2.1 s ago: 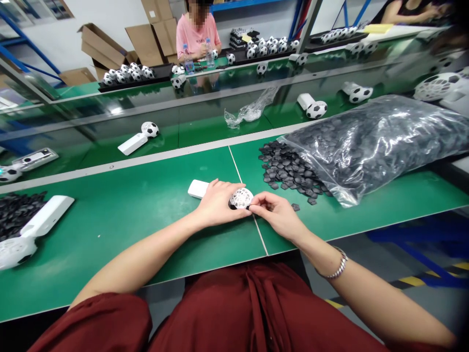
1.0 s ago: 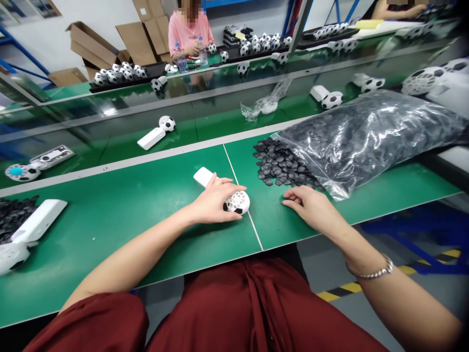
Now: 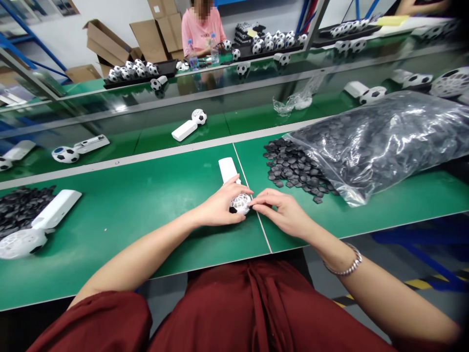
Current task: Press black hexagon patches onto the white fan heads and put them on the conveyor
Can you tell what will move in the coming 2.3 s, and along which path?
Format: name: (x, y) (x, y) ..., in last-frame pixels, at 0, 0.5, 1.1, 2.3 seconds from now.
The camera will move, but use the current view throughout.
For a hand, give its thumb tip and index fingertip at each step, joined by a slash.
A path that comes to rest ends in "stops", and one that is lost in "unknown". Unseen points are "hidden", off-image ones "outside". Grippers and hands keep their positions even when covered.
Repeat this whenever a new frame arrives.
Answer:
left hand: (243, 218)/(253, 196) (249, 213)/(254, 199) (243, 215)/(251, 197) (225, 218)/(235, 192)
right hand: (255, 206)/(249, 209) (251, 204)/(251, 207) (283, 182)/(281, 183) (244, 199)/(238, 200)

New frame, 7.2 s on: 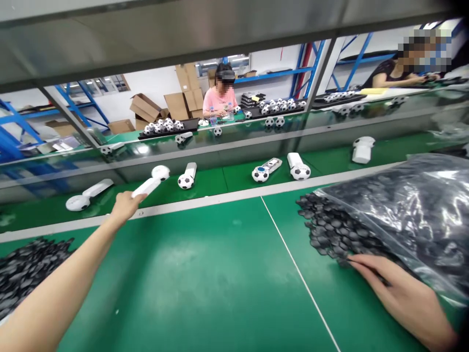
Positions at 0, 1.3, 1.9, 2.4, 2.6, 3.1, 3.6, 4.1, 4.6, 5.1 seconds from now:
white handheld fan with soccer-ball head: (150, 183) (267, 281) (264, 274) (269, 264) (267, 266) (266, 263) (268, 264) (274, 262) (280, 260) (288, 260)
left hand: (152, 198)/(145, 207) (291, 291)/(288, 252) (279, 290)/(288, 255) (266, 272)/(295, 260) (267, 274)/(292, 256) (308, 303)/(290, 258) (305, 302)/(293, 261) (310, 315)/(296, 260) (302, 315)/(306, 271) (294, 310)/(302, 269)
right hand: (350, 268)/(346, 262) (293, 287)/(301, 282) (348, 265)/(337, 258) (332, 296)/(315, 291) (334, 298)/(318, 292) (311, 295)/(311, 299) (311, 275)/(315, 278) (323, 251)/(319, 252) (327, 255)/(325, 252) (324, 290)/(320, 292)

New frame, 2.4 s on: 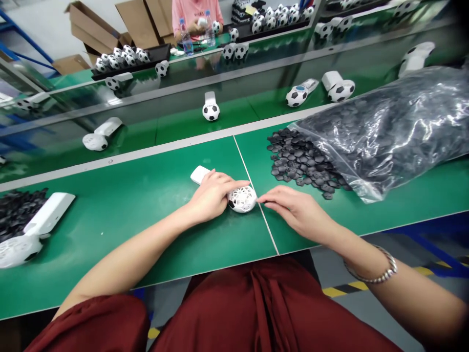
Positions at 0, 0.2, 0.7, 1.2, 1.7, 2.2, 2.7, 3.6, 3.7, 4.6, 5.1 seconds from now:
white handheld fan with soccer-ball head: (226, 190) (224, 192) (221, 191) (225, 188) (230, 184) (237, 185) (241, 187) (243, 184) (244, 186) (243, 192) (241, 190)
left hand: (223, 195)/(249, 184) (224, 197)/(247, 182) (251, 211)/(245, 183) (249, 211)/(247, 185) (251, 218)/(249, 184) (245, 219)/(255, 190) (240, 217)/(252, 189) (246, 215)/(256, 195) (244, 215)/(254, 193) (228, 214)/(240, 187) (240, 211)/(241, 190)
right hand: (269, 203)/(257, 202) (268, 204)/(259, 202) (252, 205)/(253, 208) (258, 193)/(262, 195) (278, 177)/(275, 179) (281, 181)/(280, 178) (264, 200)/(261, 202) (251, 205)/(256, 206) (266, 195)/(269, 196) (247, 205)/(240, 209) (238, 204)/(239, 207)

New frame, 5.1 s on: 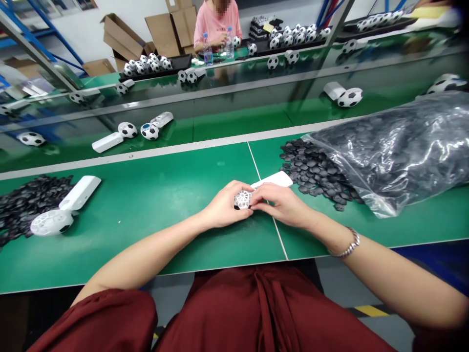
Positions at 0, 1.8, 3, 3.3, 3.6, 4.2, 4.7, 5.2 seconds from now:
white handheld fan with soccer-ball head: (260, 190) (403, 91) stops
white handheld fan with soccer-ball head: (66, 206) (67, 206) (217, 196) (234, 204) (238, 198) (243, 198) (241, 196) (240, 188)
black hexagon patch: hidden hidden (297, 193) (291, 193) (278, 202) (259, 203) (258, 203) (244, 202)
black hexagon patch: hidden hidden hidden hidden hidden hidden (308, 194) (275, 205)
left hand: (253, 212)/(255, 192) (62, 229)/(55, 214) (228, 191)/(226, 168) (242, 204)/(251, 180) (249, 206)/(253, 177) (259, 207)/(258, 182) (251, 204)/(258, 180) (258, 216)/(263, 182)

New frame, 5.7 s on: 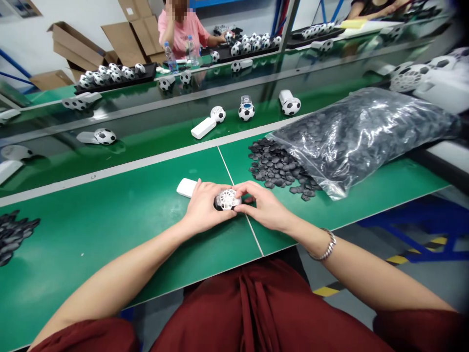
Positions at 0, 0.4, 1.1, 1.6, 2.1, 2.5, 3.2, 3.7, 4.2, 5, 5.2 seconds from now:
white handheld fan with soccer-ball head: (211, 195) (213, 195) (216, 196) (214, 196) (215, 192) (217, 189) (225, 190) (221, 199) (217, 205) (210, 173) (182, 113)
black hexagon patch: (234, 206) (234, 207) (225, 215) hidden hidden hidden hidden hidden hidden hidden hidden
black hexagon patch: hidden hidden (244, 208) (238, 208) (236, 206) (236, 212) (235, 213) hidden hidden hidden hidden
left hand: (237, 212)/(233, 190) (234, 213)/(231, 190) (223, 221)/(236, 194) (240, 222)/(238, 199) (239, 214)/(238, 201) (239, 220)/(239, 201) (241, 221)/(237, 200) (217, 225)/(226, 202) (213, 225)/(223, 201) (209, 191)/(211, 174) (190, 137)/(184, 128)
right hand: (235, 207)/(236, 201) (265, 183)/(268, 181) (248, 210)/(244, 213) (241, 209)/(239, 209) (237, 208)/(241, 208) (237, 211)/(242, 212) (278, 188)/(280, 186) (280, 192)/(284, 191) (231, 215)/(224, 220) (233, 197)/(234, 192) (269, 182)/(270, 172)

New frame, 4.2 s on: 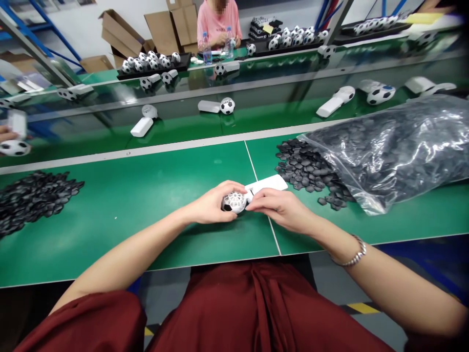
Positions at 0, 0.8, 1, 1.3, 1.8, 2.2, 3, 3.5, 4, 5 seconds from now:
white handheld fan with soccer-ball head: (251, 194) (245, 163) (221, 102) (232, 105) stops
white handheld fan with soccer-ball head: (144, 120) (144, 120) (144, 120) (169, 104) (202, 121) (245, 198) (246, 198) (250, 198) (259, 190) (252, 191)
left hand: (235, 215)/(248, 194) (234, 183)/(238, 166) (219, 128)/(215, 118) (191, 110)/(184, 108) (195, 145)/(192, 132) (232, 218)/(236, 192) (256, 205)/(260, 180) (255, 206)/(260, 181) (243, 199)/(269, 187) (269, 219)/(269, 187)
right hand: (256, 208)/(247, 212) (259, 191)/(260, 187) (298, 183)/(300, 174) (315, 196)/(313, 188) (313, 186)/(306, 183) (277, 205)/(273, 206) (261, 201)/(266, 188) (273, 199)/(274, 189) (314, 203)/(315, 203) (272, 210)/(270, 211)

